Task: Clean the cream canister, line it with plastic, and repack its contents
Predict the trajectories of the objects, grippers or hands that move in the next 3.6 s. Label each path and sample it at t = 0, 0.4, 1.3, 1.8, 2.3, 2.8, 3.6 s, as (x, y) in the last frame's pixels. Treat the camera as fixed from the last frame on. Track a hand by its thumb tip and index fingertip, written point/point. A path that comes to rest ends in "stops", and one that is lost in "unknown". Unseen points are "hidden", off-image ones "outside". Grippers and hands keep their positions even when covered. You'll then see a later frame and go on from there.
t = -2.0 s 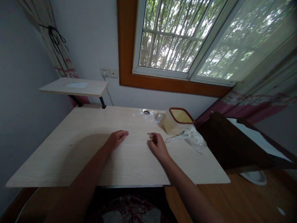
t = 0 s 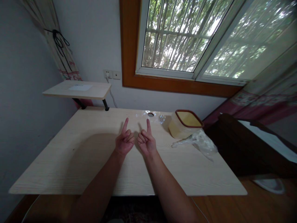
cream plastic canister: (185, 125) (185, 125) (185, 125) (183, 124) (158, 127) (145, 128) (147, 129)
brown rim ring: (189, 118) (189, 118) (189, 118) (188, 119) (162, 120) (146, 124) (152, 114)
left hand: (129, 135)/(125, 120) (128, 135)/(124, 120) (134, 132)/(135, 127) (138, 135)/(140, 132) (140, 135)/(138, 128) (148, 143)/(129, 123) (147, 143)/(130, 123)
right hand: (143, 133)/(150, 120) (142, 134)/(148, 121) (158, 127)/(155, 126) (181, 124)/(183, 124) (156, 132)/(156, 132) (142, 138)/(142, 137) (159, 121)/(158, 120)

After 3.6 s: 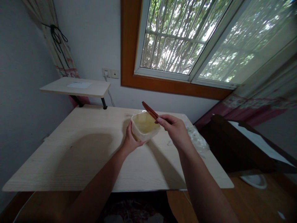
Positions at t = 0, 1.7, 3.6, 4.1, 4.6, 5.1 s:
cream plastic canister: (145, 128) (151, 128) (157, 128) stops
brown rim ring: (151, 112) (171, 132) stops
clear plastic liner bag: (144, 125) (151, 125) (112, 127) (111, 126) (111, 128) (118, 128)
left hand: (145, 141)/(129, 121) (149, 117)/(148, 120) unknown
right hand: (158, 119)/(156, 118) (143, 137)/(166, 128) (137, 149)/(138, 144) (130, 136)/(130, 138) (129, 134)/(128, 138) (136, 132)/(136, 136)

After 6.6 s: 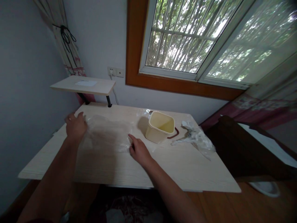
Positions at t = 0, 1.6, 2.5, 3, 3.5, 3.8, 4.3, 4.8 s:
white paper scrap: (186, 125) (186, 127) (186, 143) (143, 148) (129, 137) (126, 141) (128, 137) (130, 140)
left hand: (90, 119)/(88, 114) (127, 134)/(128, 127) (124, 133)/(125, 128) (134, 144)/(135, 141) (126, 137)/(126, 134) (122, 135)/(123, 131) (125, 136)/(125, 136) (123, 137)/(123, 139)
right hand: (132, 148)/(129, 135) (186, 129)/(187, 127) (190, 146)/(188, 142) (144, 150)/(145, 143) (134, 143)/(134, 139) (136, 142)/(134, 139) (136, 141)/(132, 138) (128, 141)/(128, 140)

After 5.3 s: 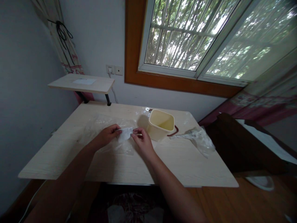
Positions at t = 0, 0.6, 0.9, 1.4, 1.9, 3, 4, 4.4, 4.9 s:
clear plastic liner bag: (107, 133) (107, 133) (107, 133) (109, 134) (109, 121) (104, 134) (98, 133) (99, 133) (97, 132)
white paper scrap: (126, 133) (124, 133) (118, 139) (98, 134) (84, 131) (90, 128) (89, 130) stops
left hand: (122, 131)/(120, 134) (120, 130)/(118, 132) (119, 131)/(118, 128) unknown
right hand: (132, 135)/(134, 131) (129, 136)/(133, 134) (123, 138)/(126, 134) (118, 148)/(117, 149) (125, 123)/(125, 129) (119, 145)/(114, 142) (118, 158)/(113, 153) (121, 153)/(115, 150) (152, 152)/(147, 151)

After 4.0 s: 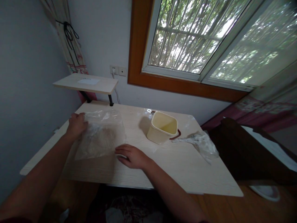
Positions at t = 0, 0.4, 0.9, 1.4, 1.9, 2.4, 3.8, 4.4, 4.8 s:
knotted plastic bag of scraps: (204, 144) (204, 144) (204, 144) (204, 144) (204, 141) (184, 174) (146, 164) (145, 165) (140, 158)
left hand: (87, 121)/(84, 114) (104, 128)/(104, 122) (99, 128)/(99, 120) (98, 126)/(99, 120) (120, 138)/(123, 136) (138, 148)/(140, 139) (138, 140)/(129, 125) (139, 140)/(138, 137) (139, 138)/(138, 135)
right hand: (119, 160)/(114, 154) (122, 155)/(116, 151) (153, 156)/(149, 154) (194, 146)/(192, 140) (198, 144)/(195, 142) (172, 157)/(176, 165) (142, 138)/(141, 139) (146, 139)/(141, 138) (143, 139)/(140, 137)

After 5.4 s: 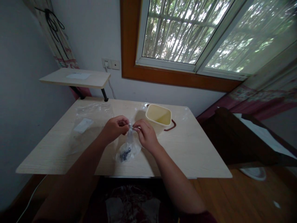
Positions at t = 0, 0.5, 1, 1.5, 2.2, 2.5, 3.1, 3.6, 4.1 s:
right hand: (136, 128)/(133, 130) (134, 128)/(131, 127) (136, 128)/(132, 125) (134, 126)/(132, 125) (134, 127)/(134, 126) (132, 127)/(131, 127) (131, 128)/(131, 125) (139, 126)/(139, 123) (137, 127)/(136, 129)

